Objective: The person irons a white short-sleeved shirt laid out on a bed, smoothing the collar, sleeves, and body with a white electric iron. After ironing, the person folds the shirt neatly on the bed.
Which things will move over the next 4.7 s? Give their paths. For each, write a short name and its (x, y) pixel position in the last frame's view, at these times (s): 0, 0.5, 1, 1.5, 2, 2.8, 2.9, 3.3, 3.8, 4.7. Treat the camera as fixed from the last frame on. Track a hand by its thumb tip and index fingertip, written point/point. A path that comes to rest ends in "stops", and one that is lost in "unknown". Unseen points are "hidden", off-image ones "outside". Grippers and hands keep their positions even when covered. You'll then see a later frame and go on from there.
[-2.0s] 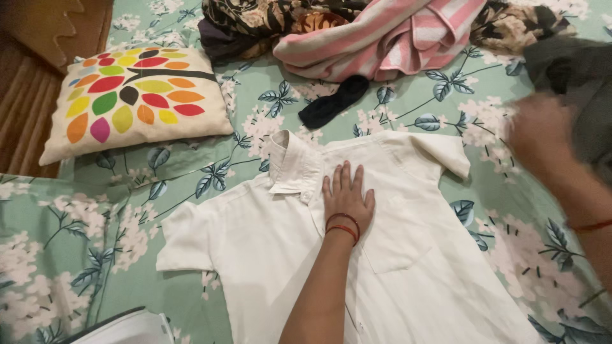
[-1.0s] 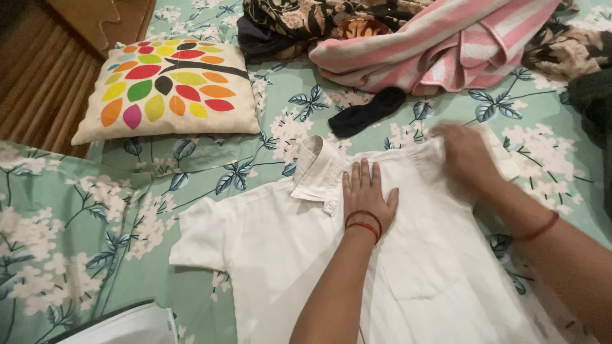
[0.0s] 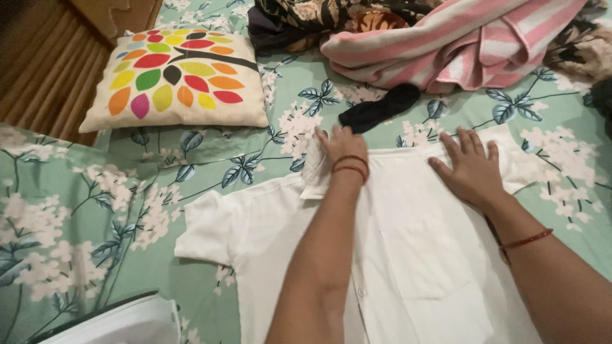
white short-sleeved shirt: (368, 275) (374, 283) (401, 317) stops
white electric iron: (124, 323) (124, 323) (124, 323) (124, 323) (124, 323) (124, 323) outside outside outside (319, 281)
left hand: (356, 142)/(353, 139) (405, 192)/(381, 163) (422, 300)/(389, 257) outside outside outside outside outside outside outside/(259, 333)
right hand: (431, 161)/(444, 131) (449, 171)/(460, 141) (442, 236)/(447, 203) outside/(521, 338) outside outside outside outside outside/(325, 313) (305, 246)/(310, 210)

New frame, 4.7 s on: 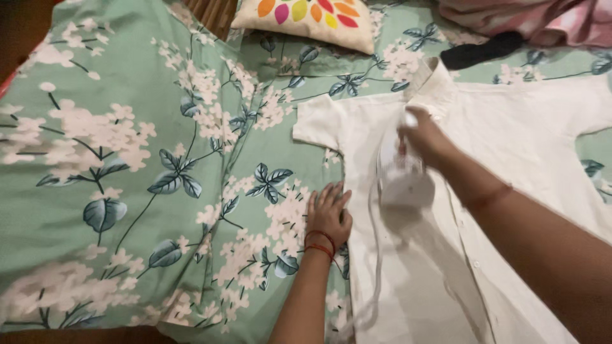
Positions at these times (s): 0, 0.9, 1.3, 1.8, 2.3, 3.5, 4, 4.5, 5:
white electric iron: (404, 162) (418, 183) (404, 197) (406, 224) (404, 257) outside (392, 278) (555, 283) (552, 323)
left hand: (344, 213)/(349, 193) (347, 208)/(346, 189) (357, 262)/(336, 237) (374, 298)/(340, 261) (365, 343)/(335, 287) (250, 324)/(231, 320) (305, 276)/(294, 270) (365, 247)/(364, 237) (377, 288)/(360, 238)
right hand: (400, 131)/(407, 108) (410, 153)/(420, 128) (388, 169)/(397, 146) (382, 209)/(391, 189) (379, 244)/(388, 224) outside/(360, 332) (362, 258)/(372, 232) (553, 285)/(538, 253) (557, 341)/(536, 302)

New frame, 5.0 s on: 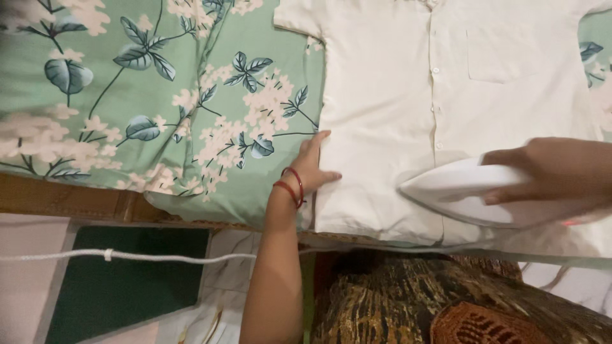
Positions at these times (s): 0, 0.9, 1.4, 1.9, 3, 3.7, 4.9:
white electric iron: (483, 193) (421, 208) (427, 195) (421, 179) (371, 192) (356, 215) (409, 148)
left hand: (339, 177)/(327, 132) (326, 218)/(303, 162) (324, 215)/(293, 160) (325, 221)/(294, 164) (304, 217)/(267, 173) (248, 208)/(213, 177) (350, 176)/(342, 145)
right hand: (484, 209)/(479, 183) (424, 223)/(432, 201) (406, 200)/(419, 173) (389, 168)/(419, 157) (341, 191)/(368, 177) (340, 220)/(347, 190) (401, 115)/(418, 82)

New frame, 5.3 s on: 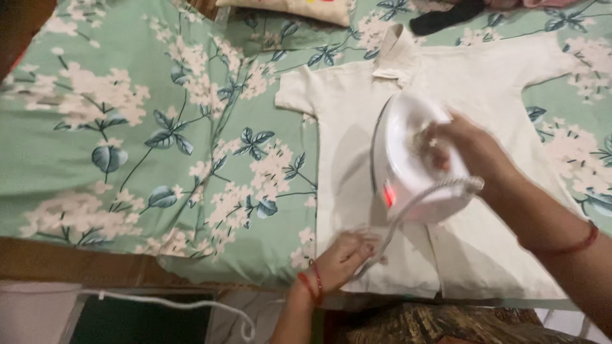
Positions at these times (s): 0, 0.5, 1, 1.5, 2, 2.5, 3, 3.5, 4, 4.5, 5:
white electric iron: (416, 158) (460, 136) (433, 110) (434, 108) (427, 105) (430, 89) (425, 80) (437, 68) (458, 68) (496, 73) (533, 68)
left hand: (375, 248)/(384, 261) (358, 146)/(349, 167) (379, 118)/(379, 114) (390, 73)/(376, 62) (378, 62)/(373, 60) stops
right hand: (436, 129)/(425, 121) (454, 115)/(455, 94) (422, 90)/(434, 89) (422, 88)/(438, 88) (422, 90)/(438, 88) (422, 70)/(439, 72) (416, 58)/(434, 61) (432, 47)/(448, 47) (454, 50)/(471, 50) (493, 54)/(518, 50) (533, 43)/(551, 44)

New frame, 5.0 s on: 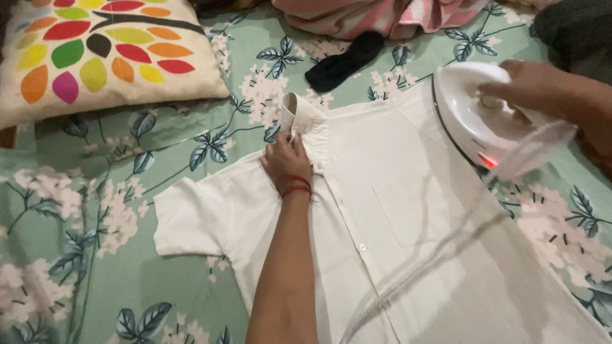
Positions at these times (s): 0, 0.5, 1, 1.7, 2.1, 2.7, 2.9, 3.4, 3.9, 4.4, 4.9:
white electric iron: (486, 117) (509, 98) (483, 116) (504, 142) (446, 104) (481, 116) (483, 96) (528, 145) (484, 230) (422, 180) (424, 247)
right hand: (481, 91)/(494, 84) (496, 68)/(514, 71) (474, 98)/(483, 99) (490, 124)/(502, 114) (435, 85)/(449, 80) (478, 97)/(485, 95) (468, 71)/(482, 74) (505, 122)/(524, 120) (476, 210)/(494, 202) (411, 161)/(433, 161) (402, 232)/(422, 204)

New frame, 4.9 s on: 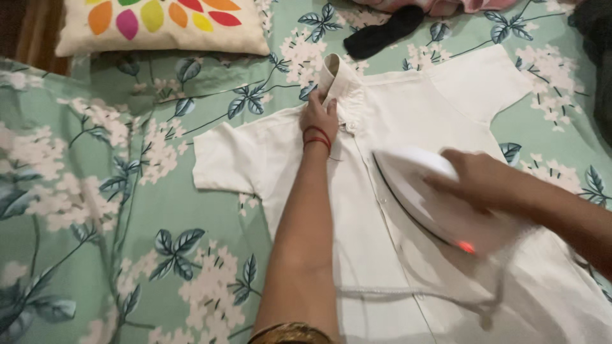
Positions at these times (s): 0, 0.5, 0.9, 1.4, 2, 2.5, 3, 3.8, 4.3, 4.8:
white electric iron: (442, 198) (476, 259) (487, 275) (580, 240) outside (550, 326) (515, 295) outside outside (611, 286)
left hand: (333, 100)/(321, 89) (362, 224)/(349, 187) (444, 329)/(393, 254) outside/(439, 306) outside outside/(446, 300) outside/(442, 312) outside/(366, 343) outside/(495, 316) outside/(491, 323)
right hand: (424, 181)/(443, 162) (457, 246)/(467, 218) (473, 265)/(477, 228) (567, 206)/(574, 219) (583, 323)/(592, 296) (514, 304)/(526, 283) (491, 274)/(506, 263) outside outside (594, 256)/(606, 262)

